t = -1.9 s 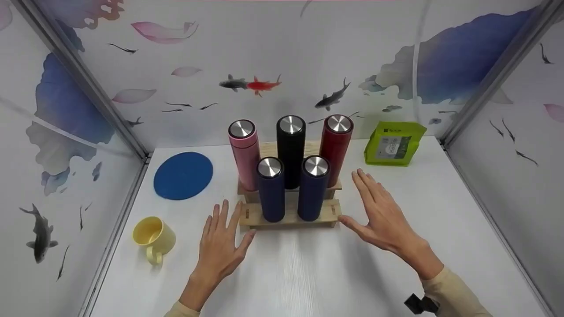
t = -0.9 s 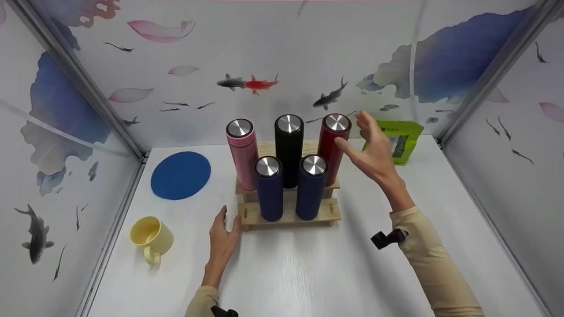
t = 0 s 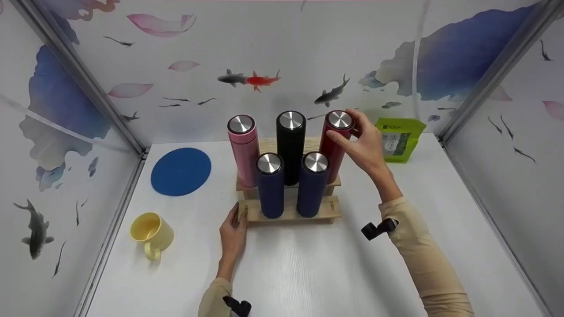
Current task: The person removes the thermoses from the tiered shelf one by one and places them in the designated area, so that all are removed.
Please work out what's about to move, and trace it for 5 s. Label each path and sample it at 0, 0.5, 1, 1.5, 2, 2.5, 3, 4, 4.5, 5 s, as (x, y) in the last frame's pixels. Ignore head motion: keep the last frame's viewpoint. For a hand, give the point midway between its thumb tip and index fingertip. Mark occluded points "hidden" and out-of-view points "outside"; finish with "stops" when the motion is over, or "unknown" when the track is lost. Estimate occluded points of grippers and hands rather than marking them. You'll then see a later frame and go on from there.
red thermos: (334, 146) (342, 146) (362, 146) (377, 148) (378, 154) (380, 161) (390, 160) (405, 162) stops
right hand: (340, 124) (351, 122) (374, 120) (388, 123) (389, 130) (391, 139) (402, 138) (419, 141) (421, 131) (403, 120)

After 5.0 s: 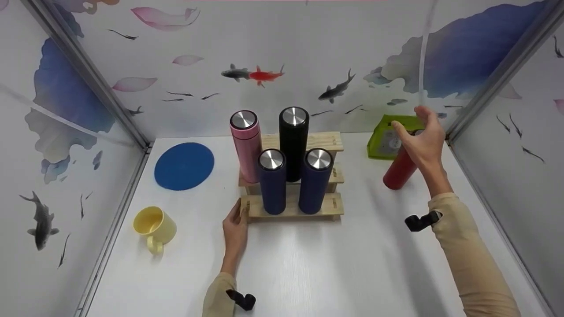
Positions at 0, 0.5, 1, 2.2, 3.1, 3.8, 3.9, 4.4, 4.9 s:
black thermos: (293, 144) (293, 144) (293, 144) (293, 145) (309, 140) (341, 142) (346, 141) (369, 140) (378, 147)
right hand: (408, 117) (384, 110) (348, 109) (297, 120) (314, 117) (348, 116) (354, 115) (381, 112) (391, 121)

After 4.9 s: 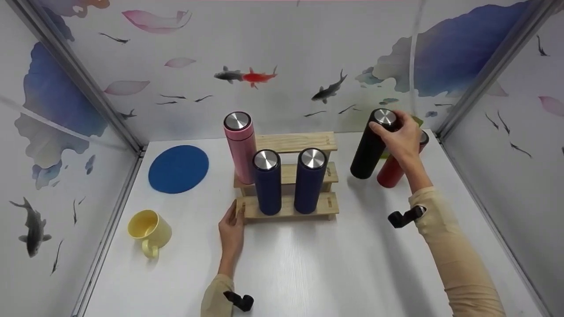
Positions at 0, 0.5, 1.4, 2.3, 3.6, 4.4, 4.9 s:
black thermos: (371, 145) (372, 152) (373, 158) (377, 161) stops
right hand: (383, 120) (384, 128) (387, 136) (378, 118) (292, 108) (249, 119) (240, 126)

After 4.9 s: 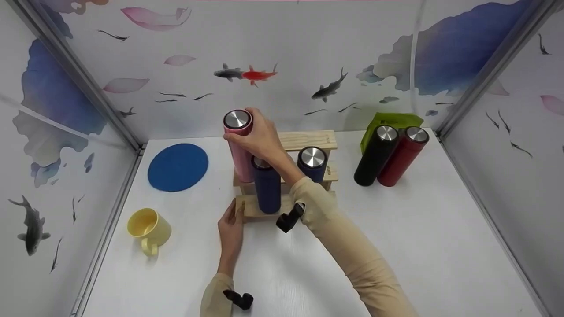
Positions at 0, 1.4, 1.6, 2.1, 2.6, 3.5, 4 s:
pink thermos: (241, 148) (282, 137) (293, 137) (314, 135) (337, 140) (359, 137) (352, 146)
right hand: (240, 125) (283, 111) (295, 110) (319, 111) (343, 112) (368, 111) (362, 123)

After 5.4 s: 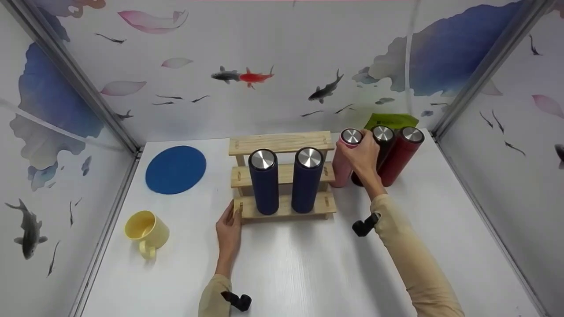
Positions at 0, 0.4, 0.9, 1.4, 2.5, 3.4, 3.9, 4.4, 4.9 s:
navy blue thermos: (306, 180) (306, 180) (306, 180) (306, 180) (306, 182) (310, 182) (321, 182) (339, 183) (361, 183)
right hand: (353, 138) (355, 127) (357, 130) (347, 142) (310, 161) (314, 162) (329, 161) (348, 162) (373, 160)

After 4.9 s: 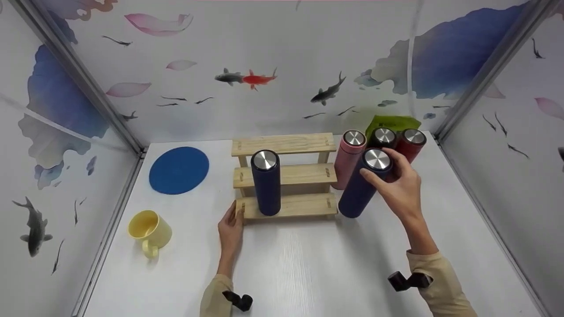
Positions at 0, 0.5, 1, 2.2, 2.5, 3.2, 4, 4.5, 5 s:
navy blue thermos: (362, 184) (385, 182) (397, 185) (409, 183) stops
right hand: (374, 162) (399, 158) (412, 161) (426, 162) (428, 161) (411, 150) (358, 157) (317, 166) (285, 167)

